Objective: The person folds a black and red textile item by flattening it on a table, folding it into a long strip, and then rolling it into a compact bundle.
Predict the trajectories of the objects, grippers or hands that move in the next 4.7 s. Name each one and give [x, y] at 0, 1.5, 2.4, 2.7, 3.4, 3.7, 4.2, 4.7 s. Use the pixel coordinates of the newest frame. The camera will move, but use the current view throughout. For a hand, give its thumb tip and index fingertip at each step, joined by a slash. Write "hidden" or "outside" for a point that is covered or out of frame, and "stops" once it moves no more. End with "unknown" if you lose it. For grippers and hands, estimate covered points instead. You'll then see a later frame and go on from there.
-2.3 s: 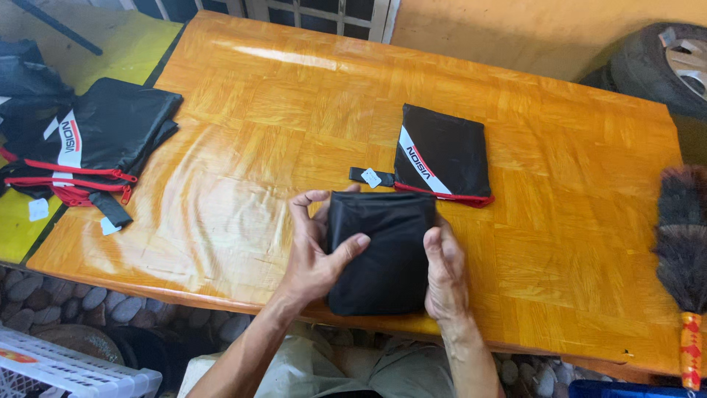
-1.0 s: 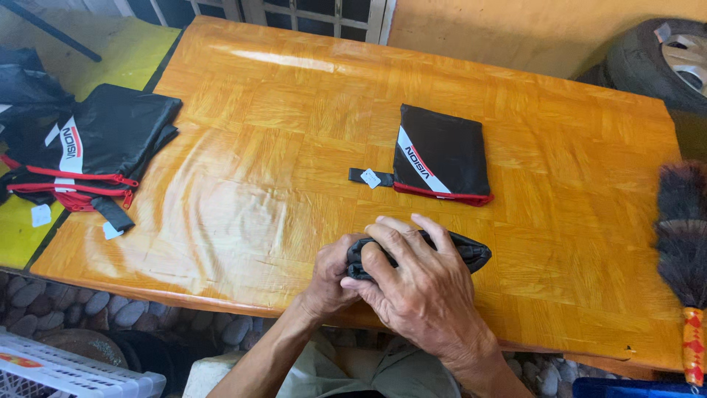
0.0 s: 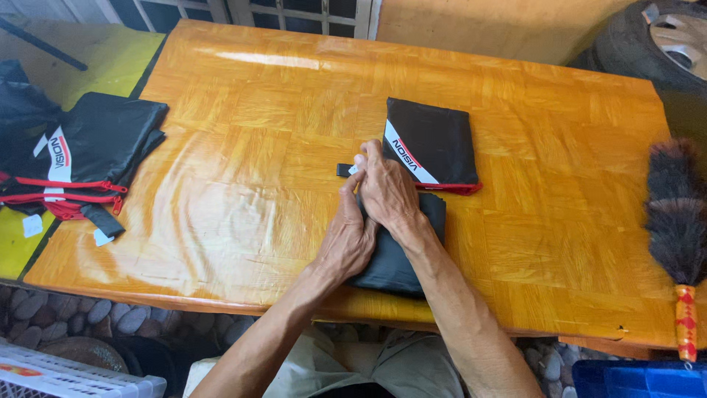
folded black textile: [400, 245] [394, 236] [433, 276] [412, 272] [405, 240] [395, 231] [415, 247] [414, 245]
left hand: [381, 208]/[365, 169] [369, 198]/[377, 179] [454, 252]/[450, 177] [439, 248]/[412, 221] [415, 212]/[425, 164] [412, 242]/[415, 199] [417, 190]/[424, 182] [421, 175]/[420, 179]
right hand: [363, 158]/[364, 153] [375, 211]/[412, 190] [443, 283]/[449, 228] [445, 255]/[438, 225] [428, 180]/[431, 201] [427, 178]/[433, 195] [430, 200]/[442, 215] [430, 198]/[446, 192]

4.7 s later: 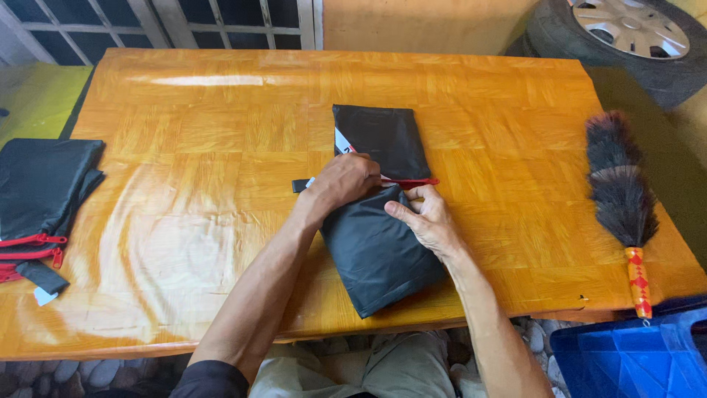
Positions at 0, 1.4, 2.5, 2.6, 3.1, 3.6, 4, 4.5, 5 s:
folded black textile: [381, 249] [390, 215] [406, 193] [405, 196] [405, 197] [407, 195] [410, 192] [403, 188] [397, 193]
black VISION pouch with red zipper: [382, 144] [374, 132] [396, 123] [393, 125] [392, 125] [394, 125] [396, 125] [418, 88] [412, 83]
left hand: [379, 178]/[378, 182] [334, 169]/[334, 163] [365, 156]/[357, 144] [367, 158]/[360, 148] [367, 157]/[357, 150] [369, 154]/[360, 153] [369, 153]/[363, 150] [376, 140]/[357, 137] [389, 167]/[381, 132]
right hand: [389, 200]/[405, 192] [396, 170]/[407, 181] [430, 157]/[435, 165] [427, 155]/[433, 163] [424, 155]/[429, 161] [429, 154]/[431, 160] [432, 153]/[435, 161] [457, 145]/[456, 161] [444, 160]/[450, 155]

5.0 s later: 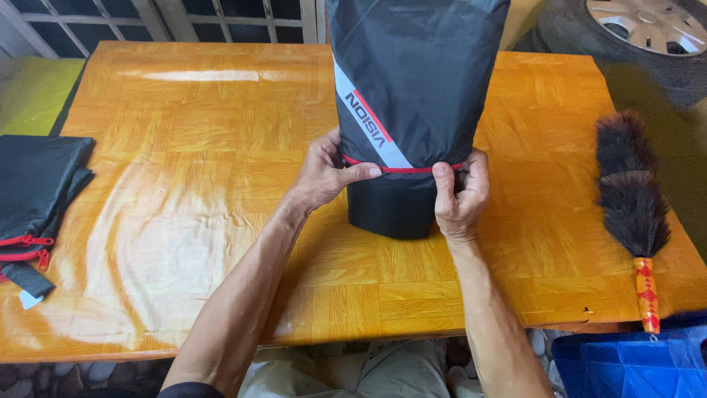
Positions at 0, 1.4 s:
black VISION pouch with red zipper: [411, 83] [390, 144]
left hand: [385, 172]/[376, 134] [377, 165]/[363, 123]
right hand: [443, 165]/[450, 160] [418, 149]/[426, 135]

